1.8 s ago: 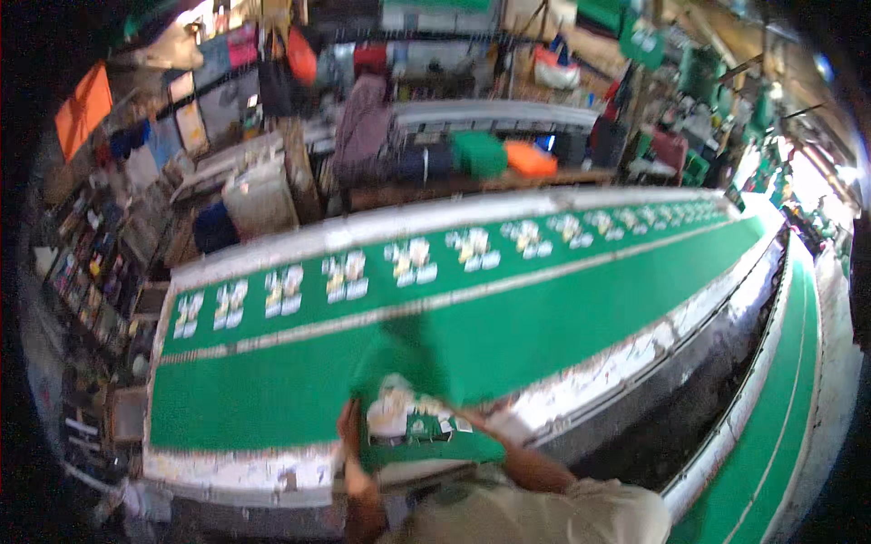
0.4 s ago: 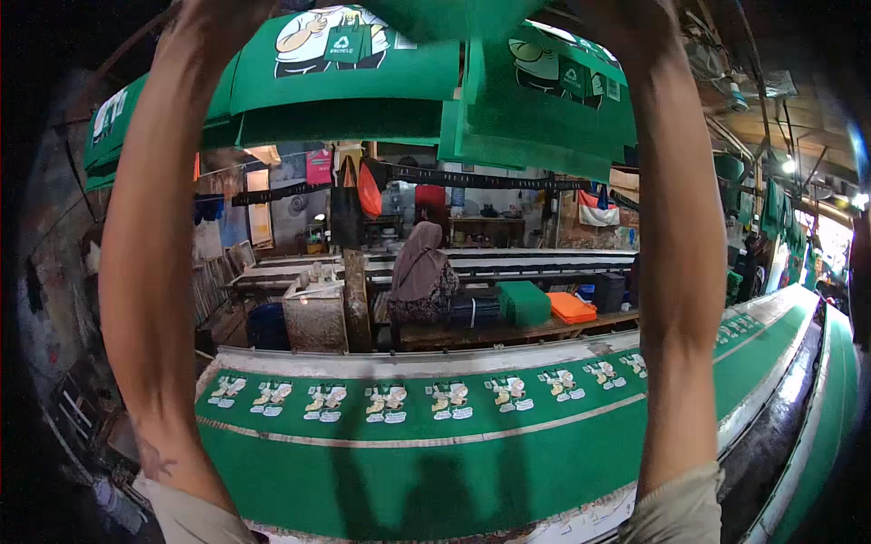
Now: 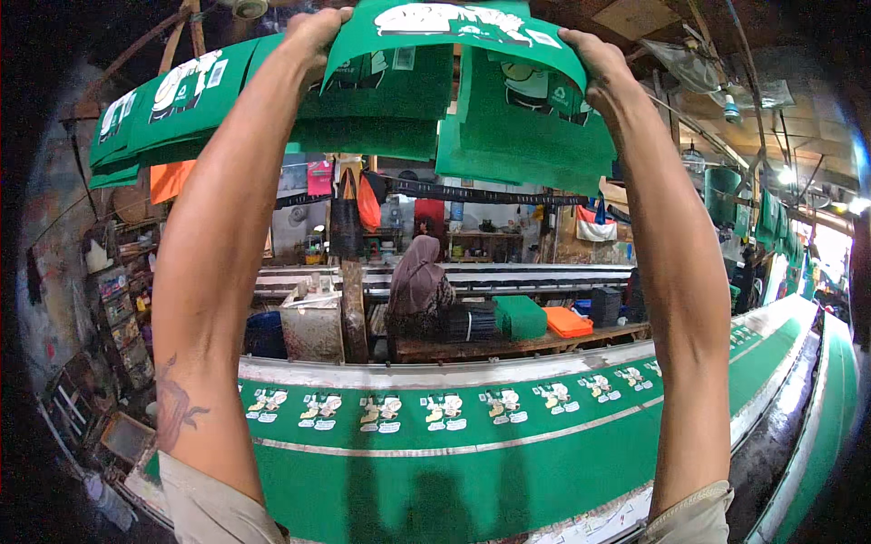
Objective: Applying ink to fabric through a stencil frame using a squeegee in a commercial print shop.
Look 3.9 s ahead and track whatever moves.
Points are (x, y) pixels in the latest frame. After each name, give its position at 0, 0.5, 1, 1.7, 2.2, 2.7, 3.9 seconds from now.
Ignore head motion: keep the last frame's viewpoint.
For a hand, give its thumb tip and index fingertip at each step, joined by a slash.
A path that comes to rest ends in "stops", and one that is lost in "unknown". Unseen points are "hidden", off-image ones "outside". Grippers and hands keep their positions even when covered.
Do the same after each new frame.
green printed fabric bag: (449, 30) (434, 48) (428, 62) (415, 75) (466, 73) hidden hidden
green printed fabric bag: hidden (586, 81) (591, 95) (574, 102) (603, 109) hidden hidden
left hand: (346, 11)/(349, 24) (361, 29)/(346, 39) (362, 40)/(326, 43) (340, 47)/(294, 31) (300, 536)/(286, 526) outside unknown
right hand: (557, 32)/(560, 46) (586, 62)/(583, 87) (570, 101)/(572, 115) (553, 135)/(550, 152) (397, 502)/(397, 497) outside/(303, 543) (162, 470)/(171, 472)

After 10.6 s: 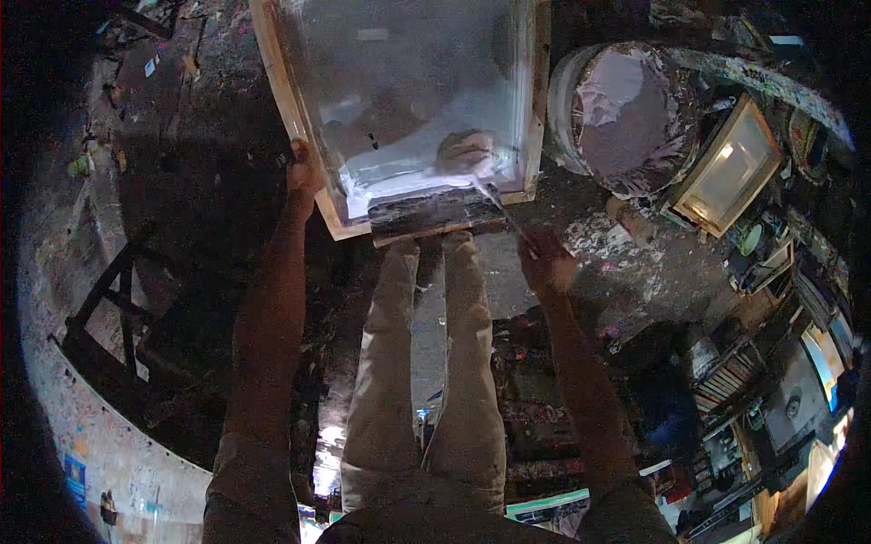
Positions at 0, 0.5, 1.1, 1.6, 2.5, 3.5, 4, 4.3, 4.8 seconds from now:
wooden screen printing frame: (412, 84) (376, 88) (377, 83) (352, 65) (404, 80) (421, 85) (387, 89) (389, 90) (404, 90)
ink ladle with red handle: (483, 184) (437, 185) (566, 184) (573, 120) (469, 185) (449, 189) (498, 198) (661, 143) (623, 148)
left hand: (299, 146)/(305, 145) (283, 160)/(277, 144) (275, 165)/(282, 149) (277, 163)/(275, 151) (292, 170)/(293, 146) (295, 139)/(320, 142) (291, 153)/(297, 158) (293, 154)/(303, 153) (300, 158)/(308, 151)
right hand: (521, 237)/(525, 231) (483, 237)/(486, 230) (611, 268)/(592, 262) (597, 174)/(596, 187) (509, 254)/(511, 252) (491, 236)/(499, 232) (559, 277)/(546, 281) (654, 205)/(651, 217) (630, 215)/(625, 227)

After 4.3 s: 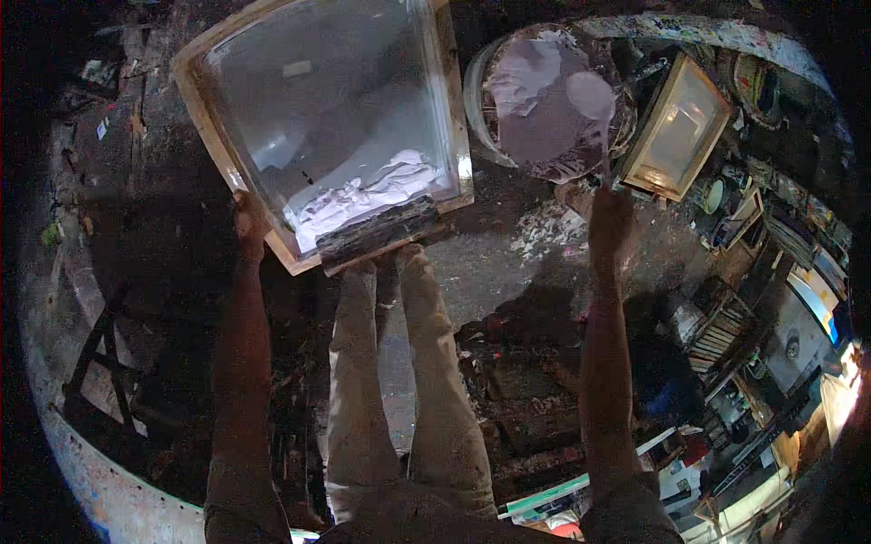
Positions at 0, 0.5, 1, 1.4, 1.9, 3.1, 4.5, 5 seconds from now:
wooden screen printing frame: (331, 120) (342, 119) (345, 127) (335, 122) (339, 123) (330, 113) (53, 345) hidden
ink ladle with red handle: (599, 122) (557, 136) (510, 198) (447, 193) (410, 201) (569, 122) hidden hidden
left hand: (250, 196)/(259, 194) (255, 200)/(262, 192) (263, 204)/(268, 195) (244, 196)/(253, 189) (245, 194)/(255, 187) (233, 185)/(240, 179) (169, 463)/(174, 431) outside/(209, 527)
right hand: (600, 187)/(600, 198) (574, 202)/(571, 214) (530, 277)/(529, 289) (480, 244)/(489, 249) (455, 249)/(459, 248) (594, 187)/(596, 196) outside unknown

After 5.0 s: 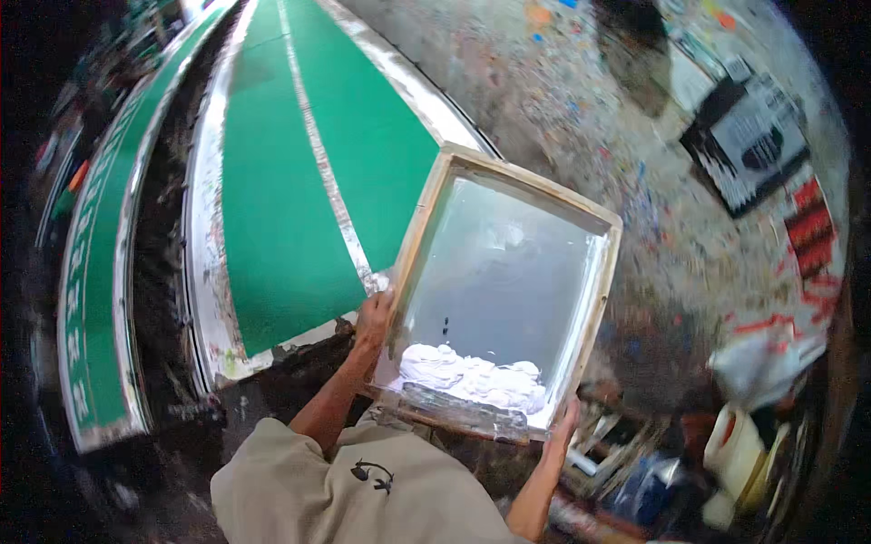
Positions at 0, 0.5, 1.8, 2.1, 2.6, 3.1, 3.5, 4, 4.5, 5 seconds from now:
wooden screen printing frame: (495, 296) (477, 278) (355, 287) (366, 290) (375, 287) stops
wooden squeegee: (463, 415) (463, 415) (463, 415) (463, 415) (463, 415) (463, 415) (451, 259) (436, 253) (421, 266) (440, 282)
left hand: (387, 292)/(393, 310) (367, 298)/(375, 320) (402, 373)/(406, 377) (409, 360)/(420, 377) (411, 359)/(410, 378) (435, 378)/(437, 385) (531, 390)/(536, 384) (510, 367)/(508, 367) (501, 377)/(504, 376) (505, 369)/(505, 370)
right hand: (573, 400)/(568, 395) (580, 362)/(572, 365) (404, 191)/(403, 192) (392, 205)/(397, 205) (404, 198)/(398, 202) (452, 219)/(427, 212) (440, 230)/(428, 239) (426, 227)/(415, 233) (416, 239)/(404, 246) (429, 247)/(420, 258)

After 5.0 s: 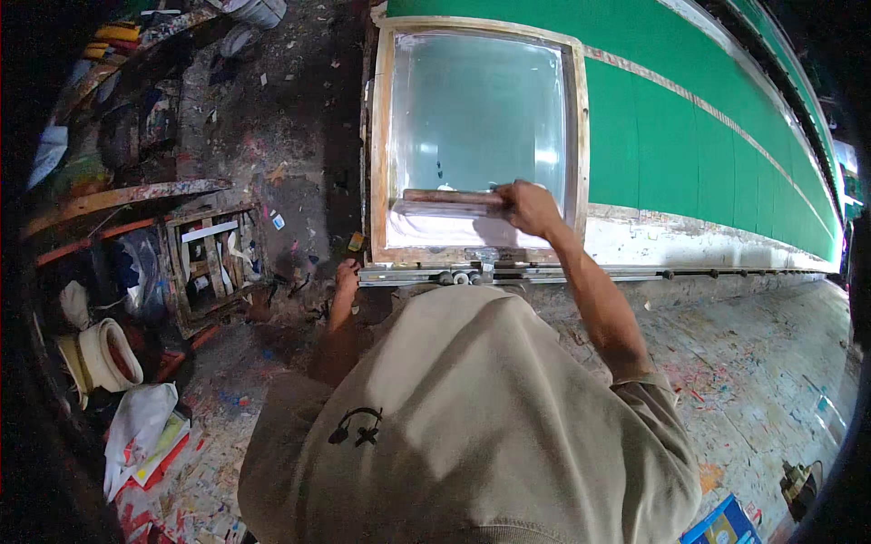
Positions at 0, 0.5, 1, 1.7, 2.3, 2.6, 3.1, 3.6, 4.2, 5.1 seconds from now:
wooden squeegee: (456, 201) (482, 195) (459, 214) (475, 226) (473, 225) (490, 150) (564, 149) (555, 156) (487, 77) (485, 91)
left hand: (358, 256)/(359, 256) (356, 263)/(356, 262) (349, 250)/(352, 255) (366, 150)/(353, 147) (388, 119)/(370, 115) (388, 126)/(367, 116) (389, 126)/(366, 116) (389, 133)/(373, 123) (461, 64)/(447, 58) (457, 77)/(446, 69)
right hand: (507, 210)/(500, 196) (531, 207)/(523, 191) (508, 222)/(502, 204) (522, 234)/(516, 218) (524, 241)/(519, 220) (530, 156)/(526, 136) (579, 179)/(585, 156) (567, 181)/(565, 167) (527, 79)/(527, 73) (524, 92)/(524, 85)

